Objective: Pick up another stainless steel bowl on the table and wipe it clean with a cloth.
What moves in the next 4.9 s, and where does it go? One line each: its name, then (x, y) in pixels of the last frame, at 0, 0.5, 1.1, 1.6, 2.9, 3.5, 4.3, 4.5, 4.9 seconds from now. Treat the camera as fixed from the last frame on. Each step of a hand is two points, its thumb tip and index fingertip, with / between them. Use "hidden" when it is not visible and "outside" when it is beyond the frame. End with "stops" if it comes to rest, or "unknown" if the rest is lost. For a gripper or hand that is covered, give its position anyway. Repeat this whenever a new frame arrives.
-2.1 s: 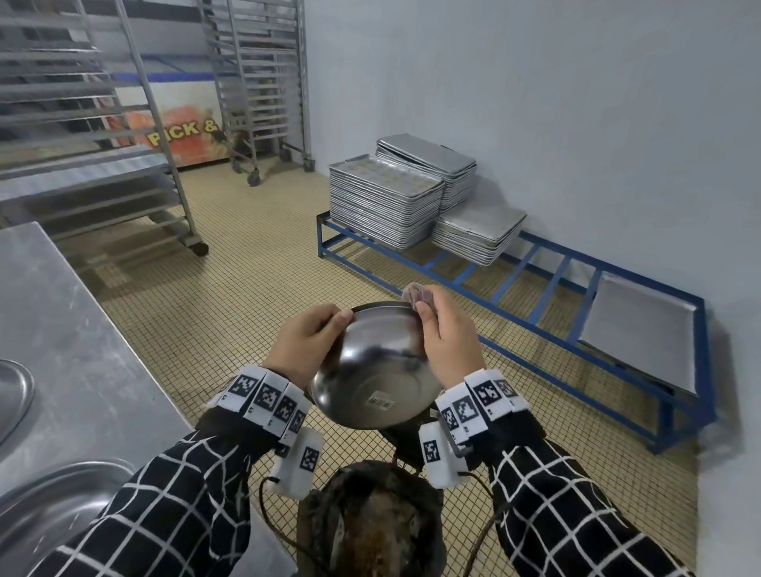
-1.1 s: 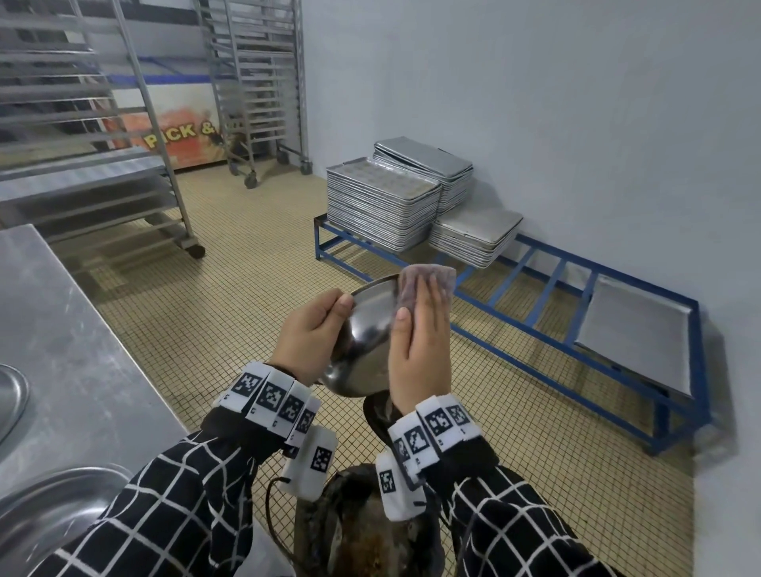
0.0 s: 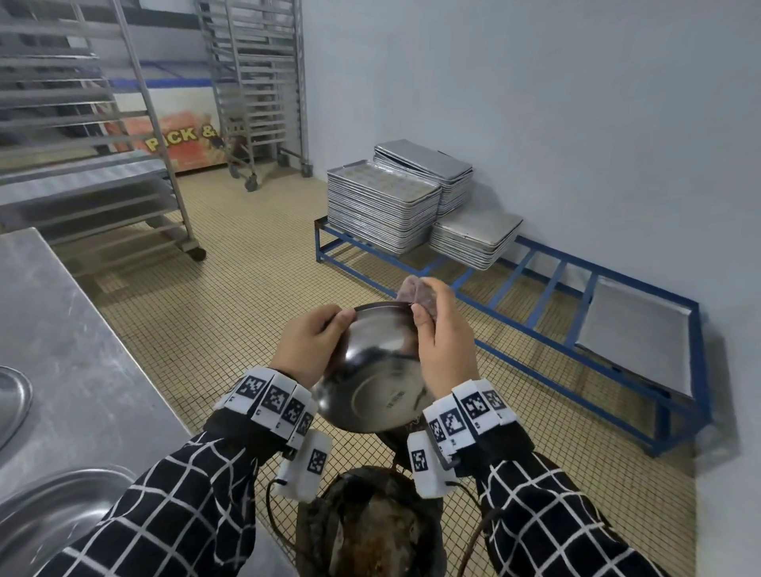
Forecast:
steel bowl with barcode sticker: (373, 366) (380, 338) (378, 342) (386, 365) (364, 338) (389, 341) (376, 368) (377, 357) (374, 352)
small purple-grey cloth: (416, 293) (441, 288) (432, 288) (435, 309) (412, 283) (408, 291) (403, 300) (425, 293) (422, 304)
left hand: (350, 307)/(355, 330) (338, 293)/(343, 319) (335, 294)/(346, 318) (347, 319)/(352, 308) (352, 292)/(357, 318) (323, 301)/(338, 317) (351, 317)/(359, 337) (347, 309)/(358, 328) (351, 305)/(358, 326)
right hand: (417, 304)/(421, 285) (430, 310)/(437, 285) (432, 309)/(438, 284) (435, 313)/(426, 319) (383, 324)/(394, 283) (468, 326)/(451, 328) (385, 340)/(382, 315) (412, 328)/(415, 300) (401, 338)/(411, 301)

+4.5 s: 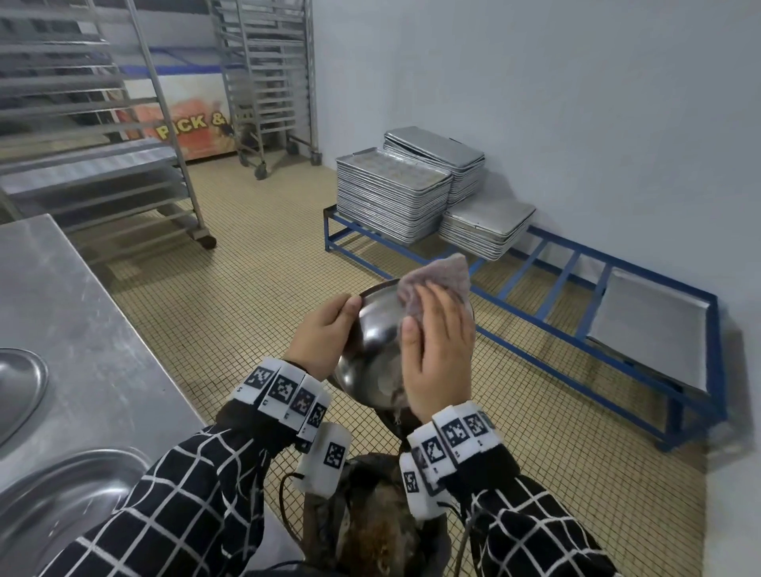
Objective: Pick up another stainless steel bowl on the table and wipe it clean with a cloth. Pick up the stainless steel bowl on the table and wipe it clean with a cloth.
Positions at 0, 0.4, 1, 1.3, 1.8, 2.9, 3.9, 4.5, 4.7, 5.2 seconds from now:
steel bowl with barcode sticker: (384, 345) (381, 340) (408, 348) (391, 323) (261, 344) outside outside outside stops
small purple-grey cloth: (434, 281) (430, 292) (450, 388) (453, 386) (340, 396) outside hidden hidden hidden hidden
left hand: (354, 296)/(365, 316) (358, 292)/(365, 313) (355, 296)/(353, 320) (334, 311)/(326, 292) (158, 380)/(162, 371) outside outside unknown
right hand: (420, 316)/(423, 288) (409, 326)/(419, 289) (472, 329)/(447, 334) (456, 347)/(445, 340) (325, 328)/(324, 343) outside outside unknown

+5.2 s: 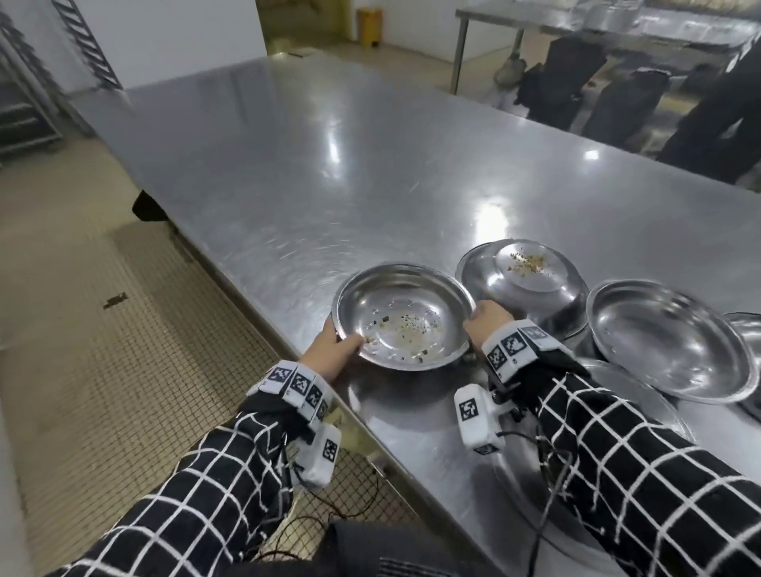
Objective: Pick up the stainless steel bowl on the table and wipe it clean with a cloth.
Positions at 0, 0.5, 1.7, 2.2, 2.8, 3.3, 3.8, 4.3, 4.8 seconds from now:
steel bowl with food crumbs: (404, 316) (617, 251) hidden hidden hidden hidden hidden hidden hidden
small purple-grey cloth: (636, 304) (736, 306) hidden hidden hidden hidden hidden hidden hidden
left hand: (369, 339)/(352, 309) (525, 266)/(525, 241) unknown
right hand: (470, 324)/(471, 321) (709, 294)/(719, 271) unknown

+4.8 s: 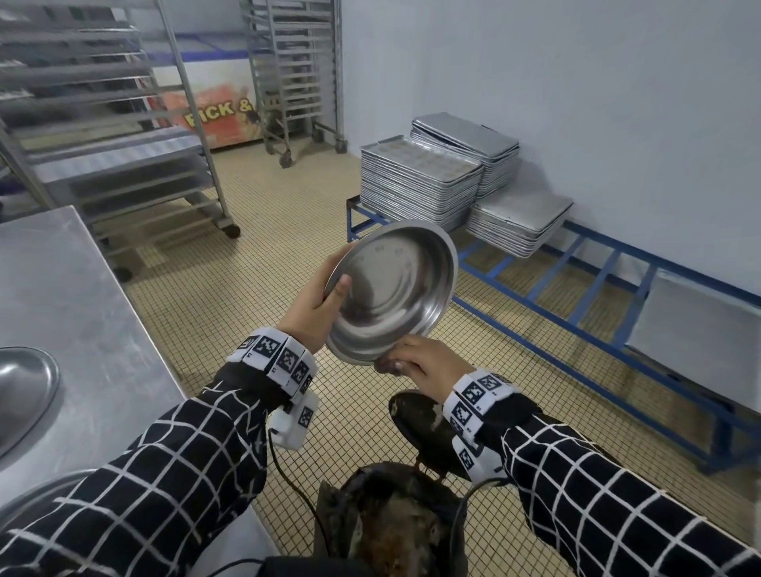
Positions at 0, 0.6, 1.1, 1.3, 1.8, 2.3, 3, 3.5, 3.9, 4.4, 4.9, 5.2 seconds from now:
steel bowl with food crumbs: (391, 292) (406, 312) (376, 279) (392, 269) (395, 279) (394, 313) (397, 276) (376, 302) (382, 303) (394, 302) (404, 343) (413, 371)
small purple-grey cloth: (388, 365) (362, 323) (406, 323) (347, 339) (351, 330) (410, 322) (482, 311) (415, 332) (390, 349) (374, 348) (453, 303) (482, 320)
left hand: (350, 271)/(355, 243) (357, 275)/(361, 255) (334, 257)/(334, 230) (332, 252)/(327, 230) (347, 258)/(346, 238) (342, 270)/(349, 261) (367, 319)/(354, 288) (335, 293)/(334, 275) (339, 282)/(334, 260) (347, 279)/(349, 253) (358, 325)/(370, 300) (364, 332)/(376, 322)
right hand: (397, 364)/(381, 358) (366, 329)/(352, 313) (413, 323)/(405, 307) (349, 347)/(336, 321) (354, 353)/(349, 321) (443, 311)/(466, 272) (465, 302)/(466, 311) (400, 342)/(407, 321) (376, 379)/(370, 350) (368, 375)/(358, 350) (437, 330)/(458, 291) (465, 329)/(472, 315)

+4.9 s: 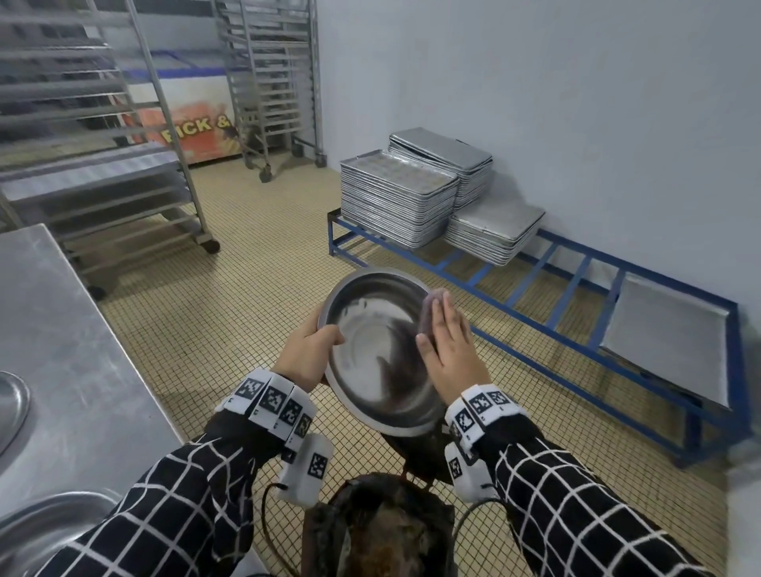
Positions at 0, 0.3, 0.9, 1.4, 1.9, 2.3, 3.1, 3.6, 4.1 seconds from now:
steel bowl with food crumbs: (384, 350) (394, 377) (396, 307) (353, 323) (360, 323) (370, 320) (383, 384) (367, 305) (360, 317)
small purple-grey cloth: (430, 309) (458, 325) (481, 336) (417, 349) (381, 355) (366, 362) (448, 334) (451, 326) (348, 361)
left hand: (339, 334)/(351, 309) (345, 340)/(357, 330) (350, 328)/(325, 286) (304, 305)/(290, 282) (309, 293)/(318, 279) (316, 295)/(325, 279) (334, 340)/(338, 329) (342, 338)/(324, 310) (306, 309)/(312, 291)
right hand: (416, 336)/(435, 298) (443, 334)/(449, 321) (463, 330)/(466, 323) (401, 359)/(404, 325) (367, 393)/(362, 362) (361, 394)/(355, 366) (438, 343)/(440, 341) (439, 327)/(438, 321) (340, 377)/(339, 359)

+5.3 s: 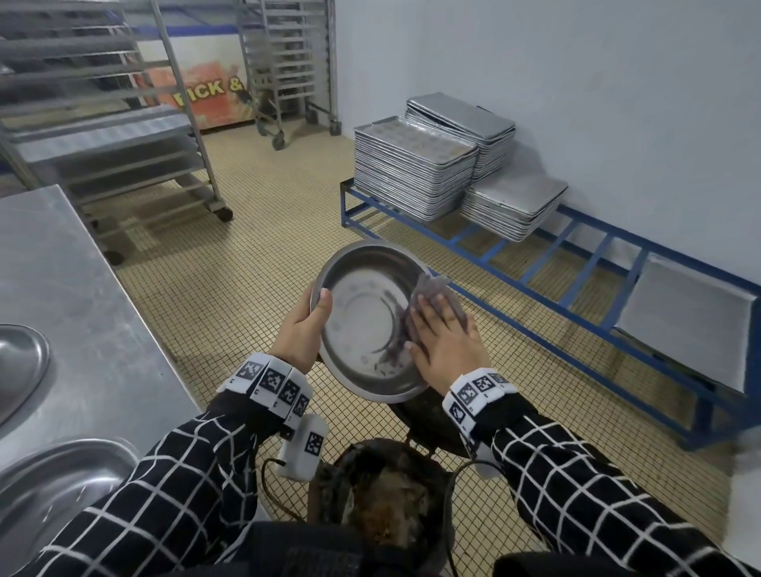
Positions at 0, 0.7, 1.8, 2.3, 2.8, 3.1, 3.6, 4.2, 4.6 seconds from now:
steel bowl with food crumbs: (375, 321) (371, 302) (383, 273) (384, 275) (388, 293) (378, 291) (377, 250) (364, 286) (374, 241)
small purple-grey cloth: (434, 300) (450, 286) (471, 277) (476, 275) (475, 273) (468, 271) (456, 278) (455, 279) (459, 269)
left hand: (329, 288)/(343, 279) (310, 271)/(331, 271) (341, 292)/(339, 288) (317, 274)/(341, 283) (340, 282)/(335, 274) (313, 282)/(323, 294) (341, 290)/(323, 270) (297, 277)/(314, 276) (348, 295)/(346, 285)
right hand: (411, 335)/(416, 299) (442, 290)/(449, 276) (462, 276)/(466, 268) (466, 277)/(466, 272) (465, 273)/(464, 266) (457, 272)/(455, 265) (449, 273)/(452, 270) (442, 280)/(442, 272) (446, 267)/(458, 252)

